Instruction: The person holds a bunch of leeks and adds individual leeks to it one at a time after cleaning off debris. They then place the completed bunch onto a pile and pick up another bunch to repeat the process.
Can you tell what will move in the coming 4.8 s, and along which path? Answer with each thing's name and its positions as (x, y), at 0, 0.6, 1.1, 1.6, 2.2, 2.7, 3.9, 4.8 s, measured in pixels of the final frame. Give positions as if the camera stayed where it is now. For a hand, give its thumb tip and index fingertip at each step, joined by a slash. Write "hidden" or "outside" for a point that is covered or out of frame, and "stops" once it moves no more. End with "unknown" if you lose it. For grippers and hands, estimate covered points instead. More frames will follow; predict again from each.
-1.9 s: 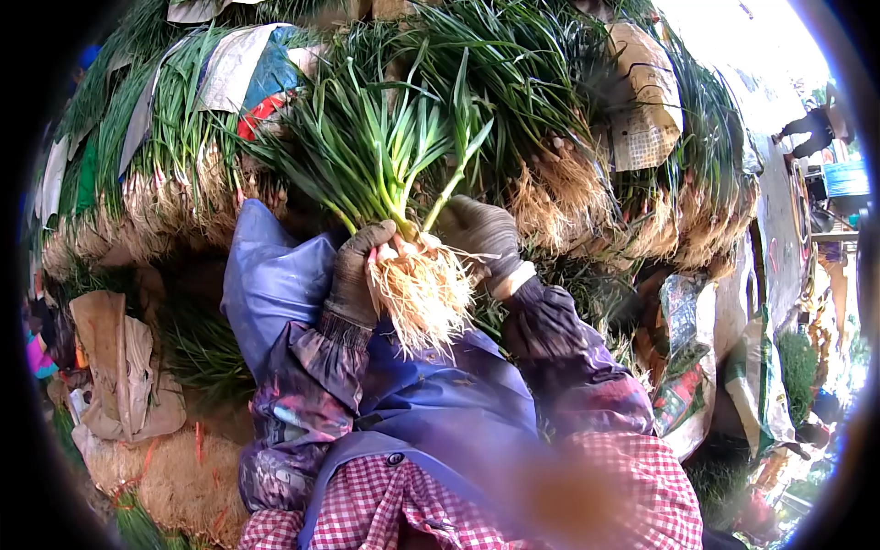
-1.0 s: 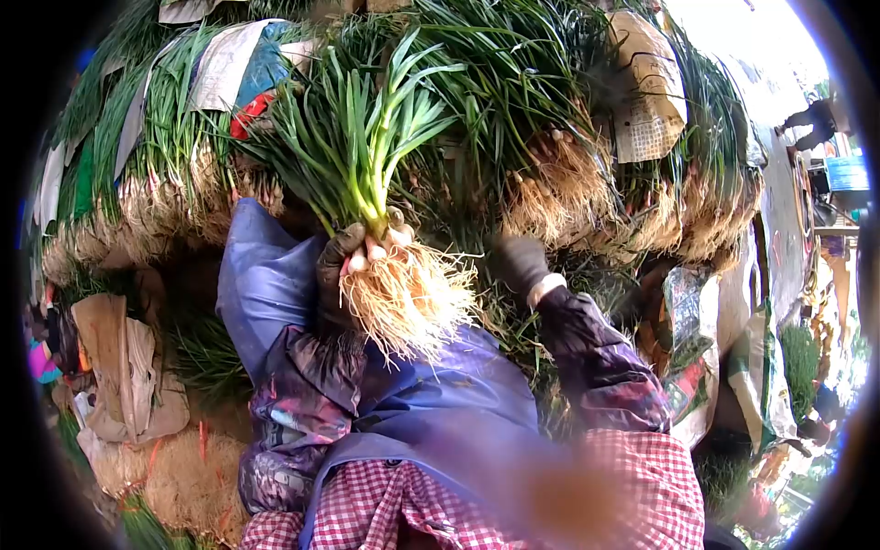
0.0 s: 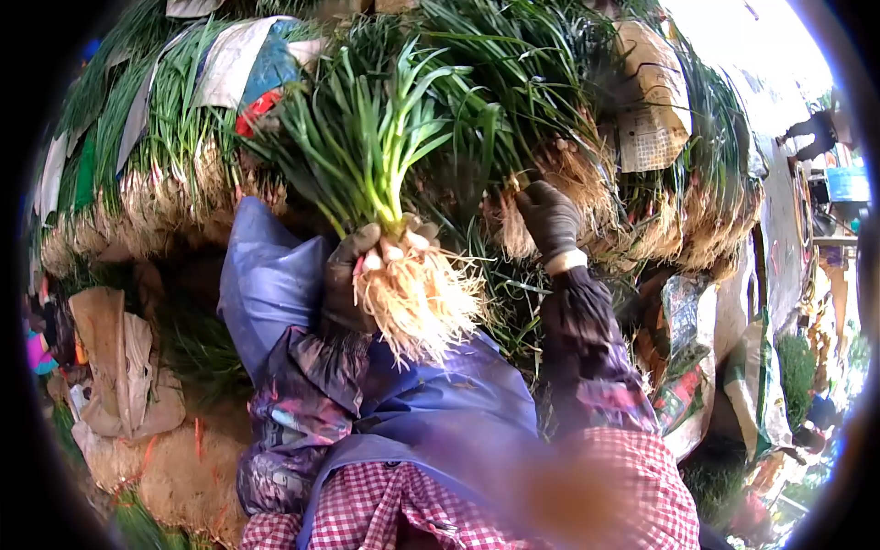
single leek: (506, 148) (483, 166) (437, 211) (445, 203) (438, 196) hidden hidden hidden
single leek: hidden hidden hidden (515, 164) (508, 165) (444, 221) (442, 210) hidden
left hand: (360, 227)/(401, 219) (374, 228)/(413, 222) stops
right hand: (516, 193)/(526, 195) (475, 192)/(477, 193) (448, 208)/(462, 179) (438, 198)/(448, 173) (513, 196)/(520, 194) (454, 292)/(442, 254) (452, 180)/(444, 182) (808, 189)/(801, 168)

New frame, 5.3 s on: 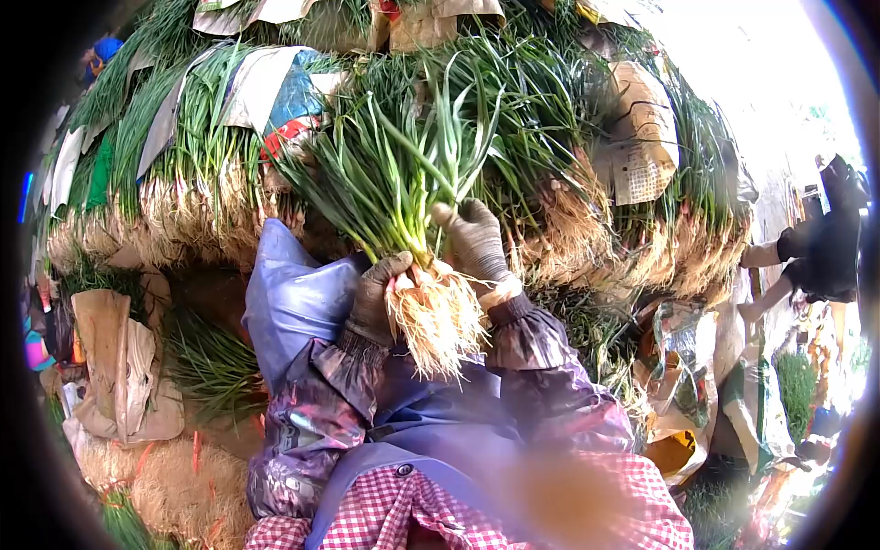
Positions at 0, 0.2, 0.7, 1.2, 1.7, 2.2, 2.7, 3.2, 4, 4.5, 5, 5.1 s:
thin leek: hidden hidden hidden hidden hidden (482, 244) (495, 321) (546, 266) (487, 301) hidden hidden hidden
left hand: (404, 256)/(426, 253) (406, 253)/(427, 249) (413, 257)/(430, 262) (416, 261)/(436, 270) (398, 249)/(426, 242) (388, 252)/(429, 251) (397, 253)/(435, 242) (401, 250)/(438, 241) (389, 249)/(422, 246) (390, 248)/(421, 248) stops
right hand: (436, 204)/(444, 207) (452, 189)/(450, 192) (495, 312)/(503, 313) (439, 203)/(435, 186) (522, 317)/(518, 319) (477, 259)/(478, 256) (528, 351)/(529, 351) (555, 295)/(545, 303) (502, 320)/(500, 317) (470, 324)/(468, 319) (507, 313)/(511, 303) (482, 247)/(502, 239)

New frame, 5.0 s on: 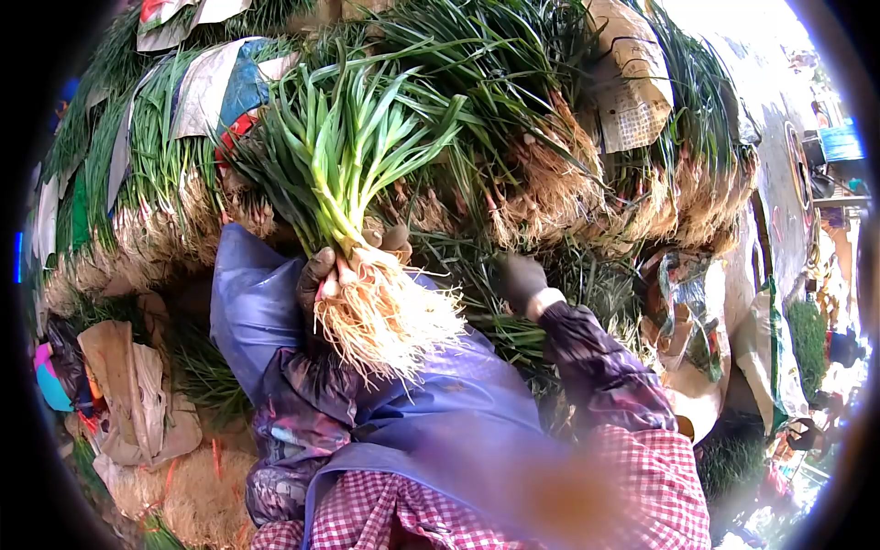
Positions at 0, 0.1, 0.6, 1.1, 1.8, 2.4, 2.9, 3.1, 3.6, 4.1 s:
bunch of leeks: (342, 230) (336, 231) (260, 233) (329, 218) (358, 226) (382, 229) (379, 232) (374, 229) (372, 231) (382, 231)
single leek: hidden hidden hidden hidden (462, 164) (425, 203) (411, 208) hidden hidden hidden
single leek: hidden hidden hidden hidden hidden hidden (501, 114) (505, 116) (453, 177) (429, 197)
left hand: (341, 240)/(373, 239) (337, 245)/(369, 243) (251, 252)/(277, 247) (301, 244)/(325, 248) (345, 242)/(365, 252) (375, 247)/(397, 237) (368, 243)/(399, 228) (361, 244)/(384, 253) (362, 245)/(385, 247) (368, 247)/(391, 247)
right hand: (495, 283)/(499, 271) (456, 215)/(478, 203) (529, 356)/(527, 346) (455, 171)/(462, 161) (468, 206)/(471, 213) (434, 196)/(427, 206) (514, 188)/(521, 175) (518, 144)/(524, 143) (462, 230)/(461, 227) (453, 211)/(458, 199)

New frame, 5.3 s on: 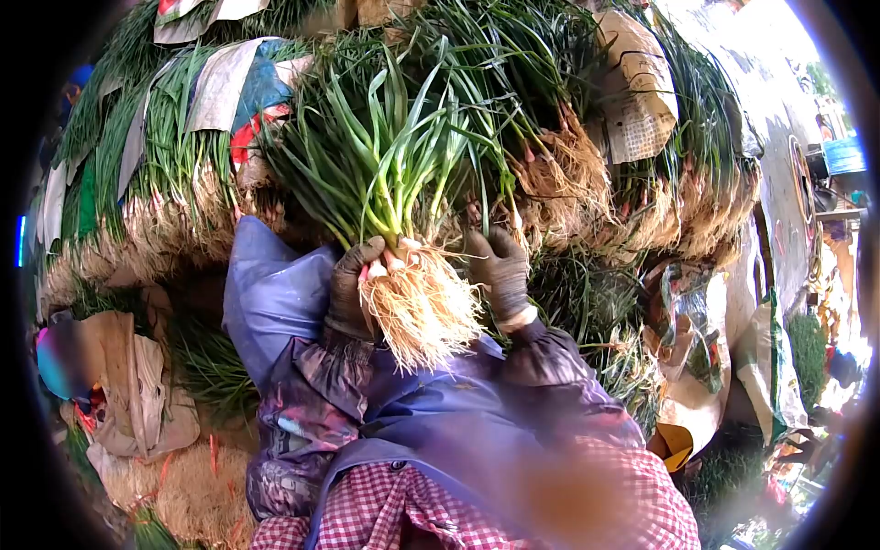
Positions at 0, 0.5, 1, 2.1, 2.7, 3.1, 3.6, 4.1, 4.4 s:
bunch of leeks: (388, 228) (384, 224) (391, 228) (382, 225) (378, 251) (341, 283) (380, 277) (364, 281) (240, 338)
single leek: (503, 179) (503, 179) (503, 164) (450, 197) (437, 229) (412, 254) hidden hidden hidden
left hand: (374, 239)/(393, 247) (364, 242)/(387, 242) (378, 240)/(396, 246) (369, 238)/(387, 240) (376, 260)/(397, 264) (355, 293)/(381, 298) (378, 300)/(406, 314) (357, 296)/(388, 295) (181, 421)/(245, 412)
right hand: (463, 249)/(462, 251) (471, 309)/(468, 299) (489, 184)/(506, 180) (503, 331)/(519, 326) (563, 50)/(566, 50) (615, 49)/(611, 51) (393, 254)/(401, 227) (401, 291)/(393, 229) (408, 196)/(399, 180)

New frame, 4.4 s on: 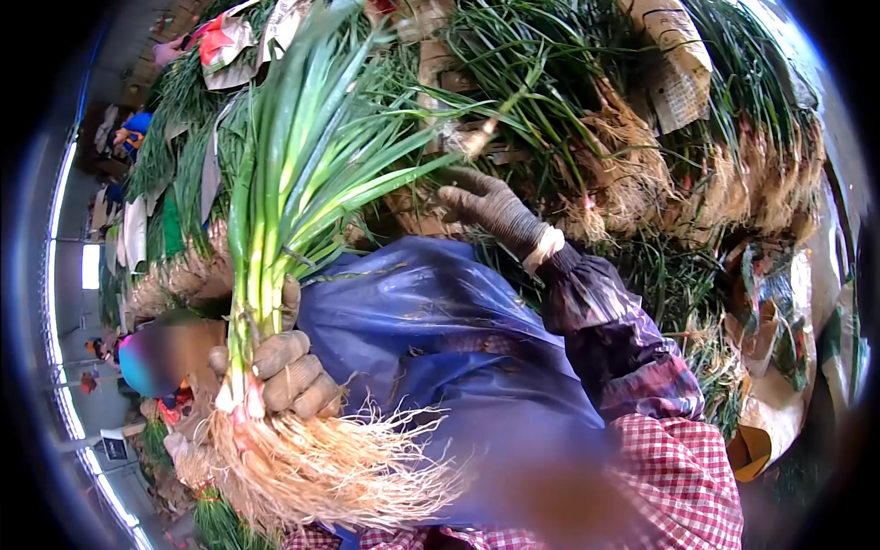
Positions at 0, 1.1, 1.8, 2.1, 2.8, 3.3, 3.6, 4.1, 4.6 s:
bunch of leeks: (268, 296) (192, 363) (218, 352) (191, 345) (186, 349) (178, 371) (176, 416) (200, 420) (285, 387)
left hand: (220, 351)/(262, 344) (170, 441)/(205, 453) (174, 426)/(204, 416) (151, 415)/(168, 397) (153, 411)/(164, 348) (153, 431)/(165, 376) (170, 467)/(169, 422) (255, 408)/(256, 409) (360, 379)/(364, 383)
right hand: (443, 190)/(440, 178) (507, 29)/(503, 35) (515, 57)/(526, 54) (554, 202)/(564, 204) (442, 306)/(448, 277) (399, 183)/(406, 180) (546, 248)/(553, 245) (574, 318)/(579, 311) (566, 321)/(574, 314)

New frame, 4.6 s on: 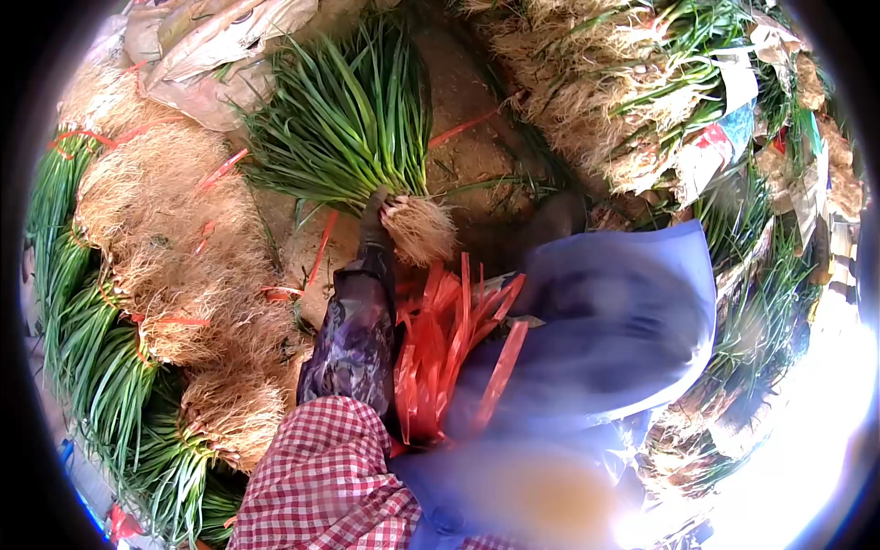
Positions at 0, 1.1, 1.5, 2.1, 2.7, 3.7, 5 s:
bunch of leeks: (374, 172) (460, 225) stops
single leek: hidden hidden hidden hidden hidden (688, 352) (711, 403)
left hand: (402, 221)/(392, 221) (385, 197)/(388, 195) (729, 376)/(729, 273) (698, 406)/(712, 375) (736, 358)/(735, 362) (703, 377)/(703, 370) (703, 419)/(693, 442)
right hand: (589, 415)/(590, 413) (609, 410)/(608, 407) (671, 394)/(673, 390) (707, 401)/(706, 391) (698, 358)/(693, 360) (688, 381)/(692, 380) (707, 387)/(705, 378)

